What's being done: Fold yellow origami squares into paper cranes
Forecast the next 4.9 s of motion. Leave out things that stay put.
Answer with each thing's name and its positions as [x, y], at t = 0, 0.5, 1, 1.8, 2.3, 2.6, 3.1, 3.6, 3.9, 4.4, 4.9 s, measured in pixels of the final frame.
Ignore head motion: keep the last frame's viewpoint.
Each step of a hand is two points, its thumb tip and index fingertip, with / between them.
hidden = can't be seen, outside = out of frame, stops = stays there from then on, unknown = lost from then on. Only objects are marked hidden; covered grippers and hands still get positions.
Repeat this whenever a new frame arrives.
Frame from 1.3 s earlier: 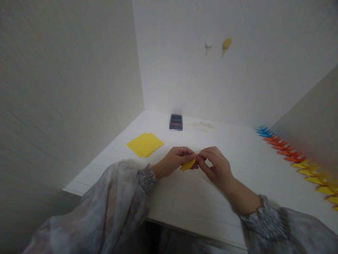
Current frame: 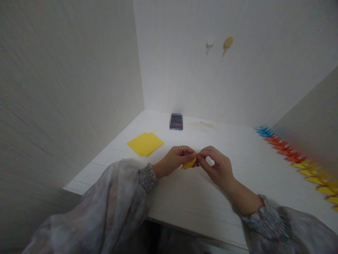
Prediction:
yellow paper crane: [190, 162] [190, 163] [189, 163] [193, 153] [193, 153] [194, 154] [193, 156] [188, 160] stops
left hand: [197, 156]/[197, 157] [197, 157]/[197, 158] [196, 156]/[198, 158] [193, 153]/[196, 153] [194, 155]/[196, 154] [194, 155]/[196, 155] [193, 156]/[195, 159] [194, 153]/[195, 157] [194, 154]/[195, 156] [194, 152]/[195, 155] [195, 155]/[188, 147]

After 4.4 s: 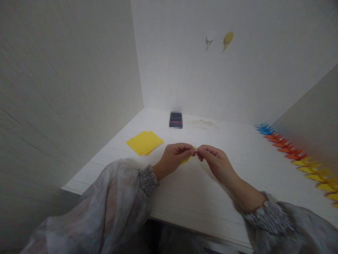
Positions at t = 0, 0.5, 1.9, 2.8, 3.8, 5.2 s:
yellow paper crane: [187, 159] [190, 159] [197, 151] [198, 161] [197, 156] [201, 154]
left hand: [195, 151]/[197, 154] [196, 154]/[189, 146] [197, 156]/[190, 146] [196, 162]/[194, 150] [193, 156]/[194, 144] [192, 156]/[191, 145]
right hand: [198, 151]/[197, 155] [197, 152]/[197, 154] [203, 149]/[203, 156] [199, 157]/[199, 164] [205, 156]/[203, 161] [207, 153]/[207, 160]

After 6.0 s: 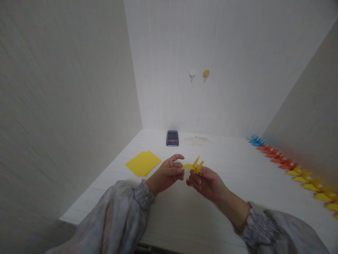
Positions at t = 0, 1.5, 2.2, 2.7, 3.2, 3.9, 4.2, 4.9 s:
yellow paper crane: [194, 167] [189, 175] [189, 170] [189, 175] [189, 175] [187, 167] stops
left hand: [182, 171]/[183, 159] [187, 176]/[185, 164] [187, 172]/[188, 165] [189, 180]/[192, 174] [190, 180]/[192, 175] [188, 170]/[190, 165] [188, 171]/[191, 165] [185, 169]/[178, 158]
right hand: [198, 169]/[201, 177] [195, 168]/[192, 176] [198, 168]/[193, 160] [195, 169]/[192, 167] [195, 169]/[190, 168] [193, 169]/[194, 171] [190, 169]/[191, 173] [189, 170]/[192, 175]

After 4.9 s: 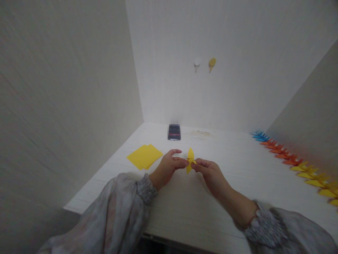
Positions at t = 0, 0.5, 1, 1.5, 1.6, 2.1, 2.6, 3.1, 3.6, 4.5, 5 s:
yellow paper crane: [190, 161] [190, 161] [193, 170] [193, 169] [193, 169] [193, 168] [192, 167] [193, 169] [191, 166] stops
left hand: [188, 163]/[180, 152] [188, 163]/[178, 154] [192, 172]/[184, 161] [192, 171]/[183, 159] [192, 172]/[183, 159] [191, 171]/[183, 160] [191, 171]/[184, 160] [192, 174]/[194, 168] [191, 170]/[192, 165] stops
right hand: [192, 164]/[195, 169] [193, 164]/[195, 167] [193, 164]/[194, 169] [193, 163]/[194, 167] [194, 163]/[194, 167] [193, 162]/[194, 167] [197, 156]/[195, 163] [197, 161]/[197, 164] [200, 157]/[196, 153] [196, 161]/[193, 163] [196, 160]/[193, 162]

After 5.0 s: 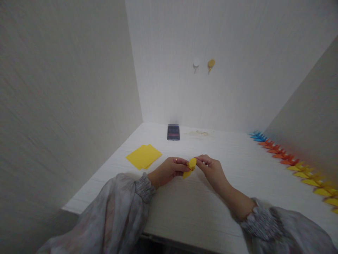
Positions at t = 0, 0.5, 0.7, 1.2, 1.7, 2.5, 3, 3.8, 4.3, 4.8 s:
yellow paper crane: [191, 167] [189, 164] [189, 162] [192, 161] [195, 158] [296, 193] outside outside outside outside
left hand: [191, 169]/[192, 166] [189, 167]/[190, 164] [189, 166]/[190, 163] [192, 171]/[190, 157] [187, 157]/[188, 156] [192, 165]/[192, 165] [194, 169]/[194, 168] stops
right hand: [195, 160]/[192, 162] [198, 161]/[194, 156] [194, 167]/[193, 165] [197, 161]/[198, 164] [200, 159]/[200, 160] [310, 198]/[305, 198] outside outside outside outside

